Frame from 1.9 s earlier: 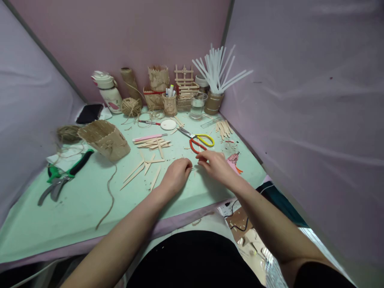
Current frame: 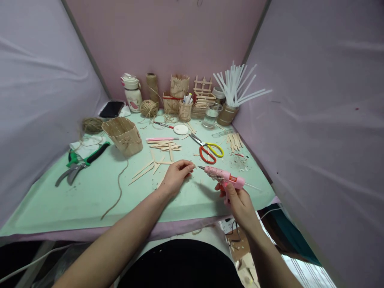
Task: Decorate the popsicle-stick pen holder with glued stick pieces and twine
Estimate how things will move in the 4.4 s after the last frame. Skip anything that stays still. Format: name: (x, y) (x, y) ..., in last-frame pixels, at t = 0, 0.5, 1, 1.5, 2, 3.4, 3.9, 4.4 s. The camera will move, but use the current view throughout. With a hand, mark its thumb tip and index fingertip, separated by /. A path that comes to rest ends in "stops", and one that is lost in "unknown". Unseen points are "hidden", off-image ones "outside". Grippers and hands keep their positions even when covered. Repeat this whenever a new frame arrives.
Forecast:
pink hot glue gun: (225, 178) (224, 179) (224, 179) (225, 179) (224, 180) (241, 180) stops
small wooden stick piece: (195, 167) (196, 168) (196, 169) (197, 169) (196, 168) (185, 163) (181, 164) (182, 164)
left hand: (196, 165)/(194, 167) (197, 167)/(196, 169) (197, 167)/(196, 170) (197, 167)/(196, 169) (196, 166)/(195, 168) (184, 160)/(184, 162) (180, 161)/(180, 163) (180, 162)/(181, 164)
right hand: (227, 181)/(217, 187) (226, 181)/(219, 191) (226, 181)/(220, 192) (226, 181)/(221, 193) (226, 182)/(220, 194) (192, 163)/(194, 161) (186, 159)/(185, 160) (185, 159)/(184, 161)

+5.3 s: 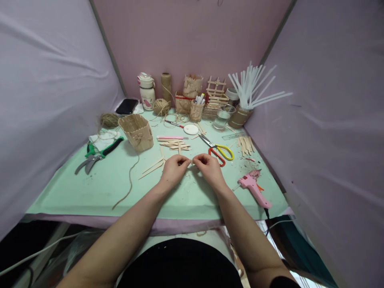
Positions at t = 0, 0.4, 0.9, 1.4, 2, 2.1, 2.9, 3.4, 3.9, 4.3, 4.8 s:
right hand: (194, 160)/(193, 161) (194, 160)/(193, 161) (194, 157)/(193, 160) (195, 158)/(195, 162) (194, 159)/(194, 164) (194, 159)/(194, 164) (194, 160)/(195, 164) (194, 159)/(195, 165) (194, 159)/(195, 164) (193, 161)/(193, 165) (206, 162)/(204, 163)

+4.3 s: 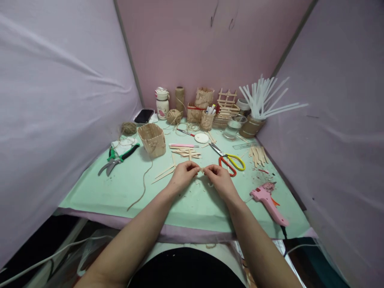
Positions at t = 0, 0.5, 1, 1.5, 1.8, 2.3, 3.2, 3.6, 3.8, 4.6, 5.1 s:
pink hot glue gun: (265, 198) (265, 198) (265, 198) (265, 197) (240, 191) (201, 202) (197, 202) stops
small wooden stick piece: (201, 170) (199, 169) (183, 172) (177, 170) (170, 171) (160, 184) (163, 187) stops
left hand: (200, 168)/(199, 170) (199, 167)/(197, 170) (181, 171)/(181, 174) (176, 170)/(175, 173) (171, 170)/(170, 173) (163, 182)/(162, 185) (167, 185)/(166, 187) stops
right hand: (204, 169)/(204, 172) (217, 171)/(215, 172) (263, 206)/(273, 203) (265, 203)/(266, 201) (243, 200)/(228, 200) (204, 212)/(192, 216) (201, 212)/(193, 221) (202, 212)/(191, 217) stops

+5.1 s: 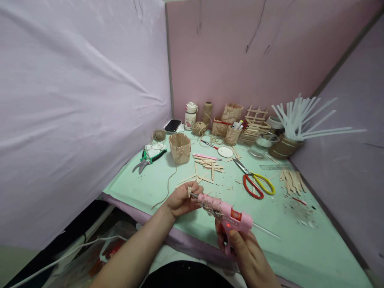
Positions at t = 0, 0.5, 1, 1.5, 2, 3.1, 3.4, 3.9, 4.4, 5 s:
pink hot glue gun: (227, 214) (227, 215) (275, 228) (292, 233) (271, 230) stops
popsicle-stick pen holder: (180, 149) (180, 149) (180, 149) (180, 149) (180, 149) (180, 149) (180, 148) (181, 143) (187, 141) (189, 143)
small wooden stick piece: (190, 191) (190, 191) (198, 179) (196, 179) (198, 180) (199, 163) (195, 157) (194, 149) (193, 141) (193, 142)
left hand: (197, 191)/(190, 192) (196, 191)/(190, 193) (196, 177)/(195, 181) (198, 179)/(197, 181) (194, 176)/(193, 178) (177, 164)/(166, 146) (183, 163)/(172, 138) (185, 154)/(176, 140) (192, 150)/(181, 141) (192, 150)/(184, 143)
right hand: (228, 227)/(216, 231) (229, 227)/(216, 233) (272, 235)/(254, 234) (289, 240)/(304, 246) (204, 177)/(203, 179) (203, 162)/(202, 166) (199, 156)/(198, 159) (198, 147)/(197, 151) (195, 141)/(194, 145) (196, 142)/(194, 144)

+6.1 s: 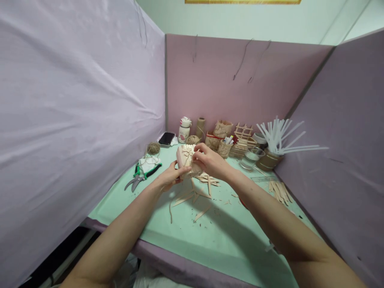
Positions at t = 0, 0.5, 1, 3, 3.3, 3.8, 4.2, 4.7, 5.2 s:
popsicle-stick pen holder: (188, 159) (187, 159) (188, 158) (195, 159) (196, 159) (179, 146) (163, 136) (167, 147) (168, 149)
strand of jute twine: (170, 204) (170, 204) (170, 204) (170, 204) (170, 204) (170, 204) (177, 166) (187, 170) (176, 177)
left hand: (193, 166)/(185, 160) (192, 164)/(184, 160) (193, 165)/(184, 159) (196, 174)/(184, 152) (192, 164)/(184, 149) (181, 151)/(159, 135) (169, 144)/(136, 132) (170, 150)/(148, 142) (170, 152)/(154, 146)
right hand: (195, 160)/(193, 162) (199, 167)/(191, 162) (202, 172)/(191, 164) (201, 173)/(208, 157) (205, 169)/(209, 159) (186, 179)/(192, 170) (187, 162)/(176, 167) (200, 155)/(199, 158) (179, 175)/(180, 178)

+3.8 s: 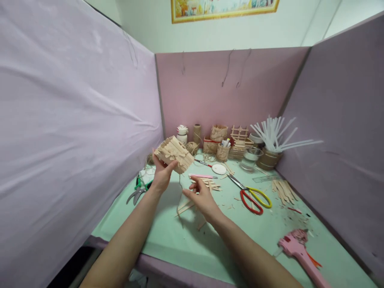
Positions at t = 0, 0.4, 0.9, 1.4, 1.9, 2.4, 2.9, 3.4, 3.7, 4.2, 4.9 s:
popsicle-stick pen holder: (175, 155) (158, 148) (164, 158) (166, 159) (169, 161) (174, 165) (174, 165) (173, 165) (174, 165) (176, 165) (180, 167)
strand of jute twine: (181, 190) (175, 175) (185, 178) (175, 186) (177, 185) (179, 185) (180, 184) (178, 184) (177, 184) (177, 183) (183, 181)
left hand: (177, 160)/(156, 146) (165, 154)/(133, 147) (167, 160)/(146, 154) (168, 162)/(152, 157) (171, 163)/(153, 157) (175, 166)/(163, 158) (176, 166)/(164, 160) (175, 165)/(164, 161) (175, 165)/(165, 162) (176, 166)/(167, 162) (182, 169)/(166, 162)
right hand: (185, 187)/(191, 177) (185, 170)/(174, 177) (196, 162)/(196, 165) (178, 184)/(179, 187) (178, 188)/(180, 193) (178, 190)/(179, 194) (181, 187)/(181, 192) (180, 188)/(178, 191) (180, 188)/(178, 192) (180, 189)/(177, 192) (184, 181)/(184, 190)

